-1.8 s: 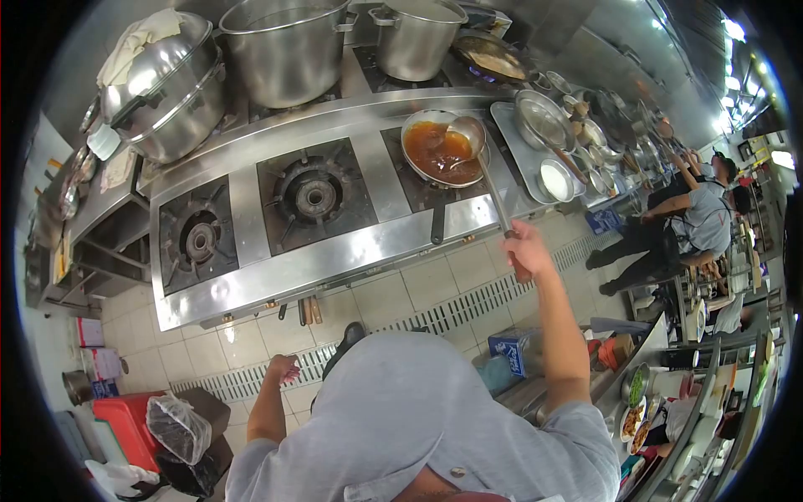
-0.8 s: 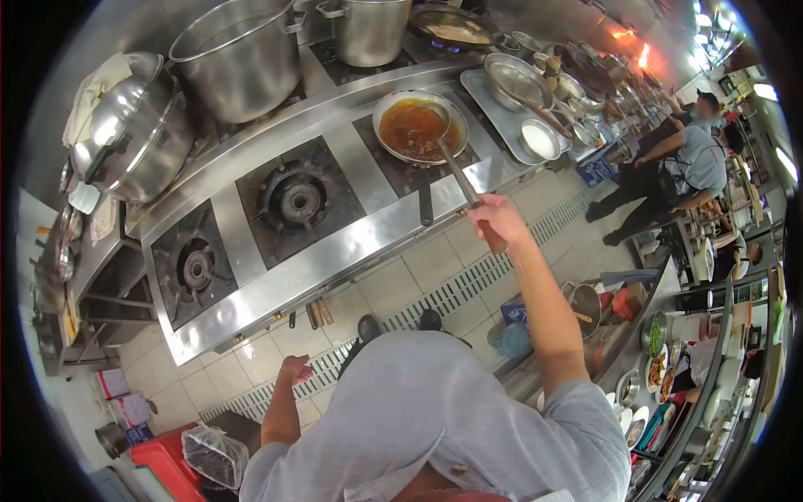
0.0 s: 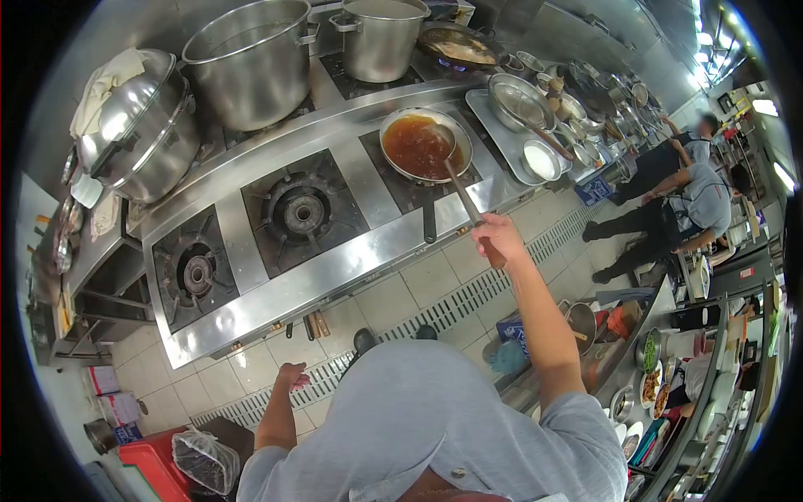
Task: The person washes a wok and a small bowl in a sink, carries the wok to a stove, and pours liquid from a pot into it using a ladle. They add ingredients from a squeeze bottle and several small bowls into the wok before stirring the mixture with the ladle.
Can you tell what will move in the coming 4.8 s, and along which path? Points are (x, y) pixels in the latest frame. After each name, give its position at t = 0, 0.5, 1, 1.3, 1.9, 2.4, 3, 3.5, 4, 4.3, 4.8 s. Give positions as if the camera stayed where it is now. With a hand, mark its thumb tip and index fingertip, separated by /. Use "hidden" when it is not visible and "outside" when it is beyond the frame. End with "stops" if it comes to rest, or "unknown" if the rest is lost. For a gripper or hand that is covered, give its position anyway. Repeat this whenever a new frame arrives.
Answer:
long steel ladle with wooden grip: (459, 186) (465, 184) (482, 175) (464, 186) (456, 189) (456, 189) (448, 181) stops
mesh skimmer with wooden handle: (527, 118) (527, 118) (527, 118) (527, 118) (527, 118) (527, 118) (532, 116) (553, 106) (532, 42) (502, 42) (493, 47)
left hand: (305, 365)/(305, 373) (307, 365)/(307, 372) (308, 358)/(306, 366) (309, 362)/(308, 370) (364, 377)/(365, 383) (395, 364)/(395, 373) (436, 346)/(436, 353) (473, 339)/(464, 344) (462, 341)/(464, 347) (476, 349)/(478, 354) (486, 346)/(486, 352)
right hand: (475, 230)/(475, 223) (480, 231)/(477, 218) (499, 233)/(502, 204) (484, 223)/(485, 210) (491, 219)/(487, 216) (505, 217)/(493, 222) (565, 135)/(555, 140) (590, 146)/(583, 142) (565, 82)/(565, 81) (534, 71)/(535, 72) (528, 65)/(529, 66)

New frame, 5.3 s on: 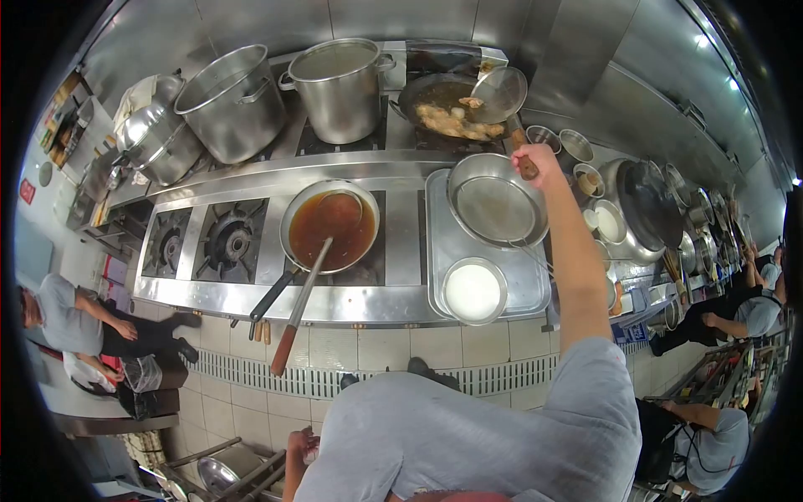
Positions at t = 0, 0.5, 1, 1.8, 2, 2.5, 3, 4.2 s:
mesh skimmer with wooden handle: (507, 110) (506, 97) (493, 106) (494, 112) (497, 109) (493, 109) (496, 104) (326, 154)
small piece of fried food: hidden hidden hidden (462, 105) (469, 108) (460, 105) (463, 100) (184, 295)
left hand: (315, 429)/(315, 431) (317, 435)/(316, 436) (317, 434)/(317, 436) (317, 437)/(316, 438) (317, 437)/(316, 437) (317, 436)/(317, 438) (317, 434)/(316, 435) (325, 437)/(334, 446)
right hand: (516, 152)/(517, 154) (519, 159)/(522, 159) (503, 162)/(506, 161) (512, 150)/(510, 151) (516, 154)/(515, 155) (521, 152)/(520, 153) (517, 149)/(517, 150) (441, 309)/(432, 293)

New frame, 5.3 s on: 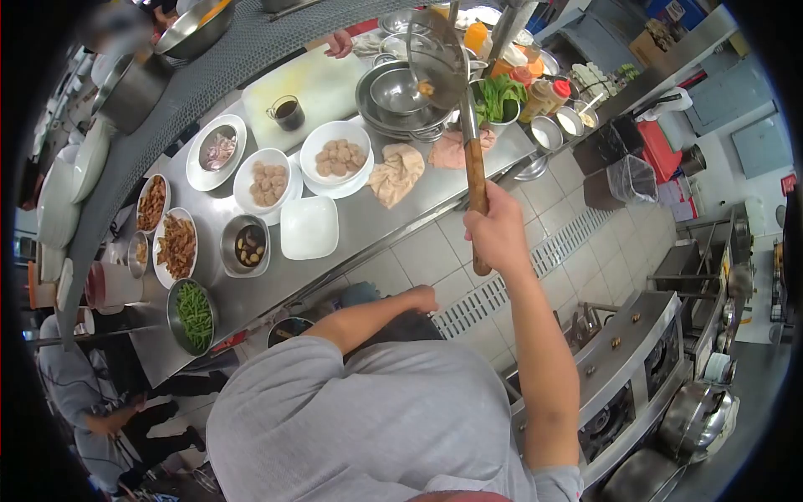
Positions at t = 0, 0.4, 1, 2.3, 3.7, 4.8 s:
mesh skimmer with wooden handle: (458, 94) (523, 155) (623, 405) outside outside outside
small piece of fried food: (425, 88) (395, 96) hidden hidden hidden hidden
left hand: (437, 308)/(423, 311) (437, 312)/(425, 307) (476, 341)/(471, 331) (471, 370)/(466, 360) (469, 364)/(462, 354) (451, 360)/(449, 348)
right hand: (471, 217)/(471, 200) (519, 303)/(521, 275) (560, 495)/(570, 475) outside outside outside

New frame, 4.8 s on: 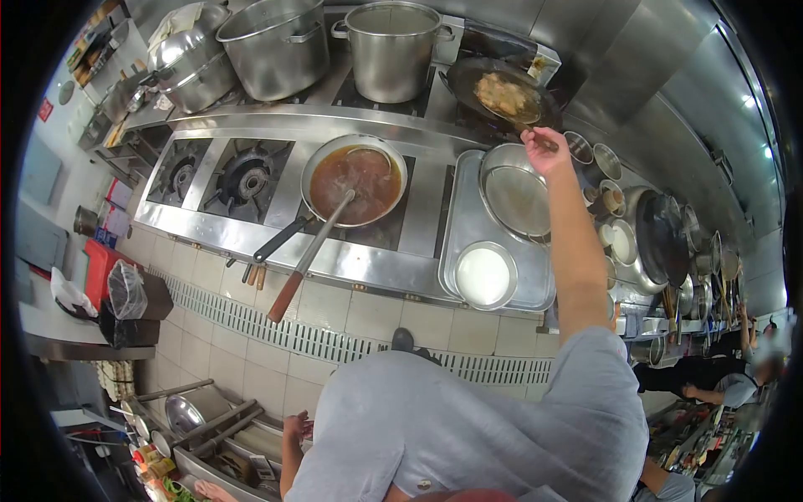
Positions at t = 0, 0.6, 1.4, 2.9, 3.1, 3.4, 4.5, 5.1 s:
small steel bowl of white slurry: (486, 275) (486, 275) (486, 275) (292, 244) (238, 231) (231, 231) (481, 272) (480, 274)
left hand: (310, 412)/(308, 413) (282, 376)/(285, 381) (230, 305)/(237, 316) (201, 274)/(214, 277) (177, 251)/(190, 251) (169, 251)/(182, 251) (257, 240)/(267, 250) (265, 241)/(268, 258)
right hand: (539, 128)/(536, 128) (527, 174)/(509, 168) (473, 302)/(464, 306) (295, 283)/(301, 279) (237, 270)/(243, 266) (229, 268)/(234, 265) (477, 297)/(476, 295) (304, 275)/(297, 280)

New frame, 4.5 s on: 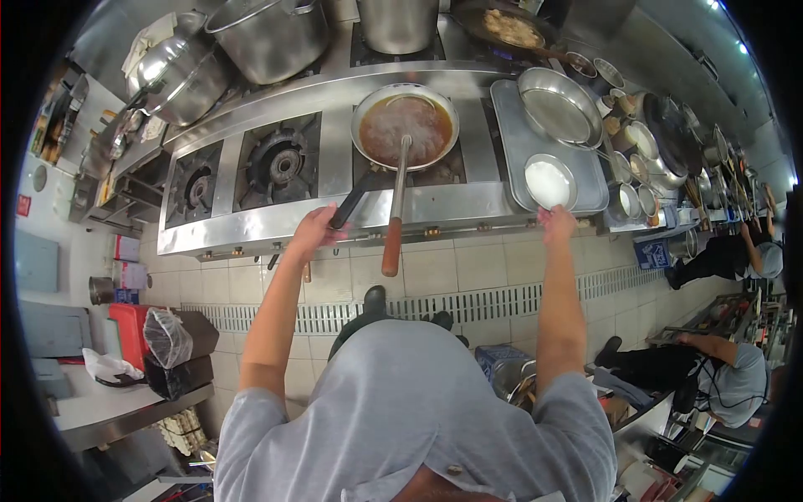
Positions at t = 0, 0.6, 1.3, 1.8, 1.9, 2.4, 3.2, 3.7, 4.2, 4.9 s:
long steel ladle with wooden grip: (401, 174) (401, 174) (427, 164) (445, 157) (443, 167) (549, 265) (585, 327) (598, 275) (578, 248) (588, 248)
left hand: (334, 203)/(342, 214) (342, 202)/(350, 220) (326, 217)/(341, 239) (320, 262)/(328, 280) (325, 266)/(331, 281) (371, 271)/(378, 280) (533, 198)/(531, 210) (536, 197)/(535, 210) (529, 189)/(529, 197) (530, 187)/(527, 193)
right hand: (555, 205)/(552, 204) (416, 212)/(400, 225) (412, 238)/(424, 227) (439, 249)/(450, 229) (438, 252)/(447, 234) (499, 375)/(515, 372) (543, 402)/(545, 399) (567, 365)/(591, 339) (575, 324)/(590, 287) (581, 324)/(600, 284)

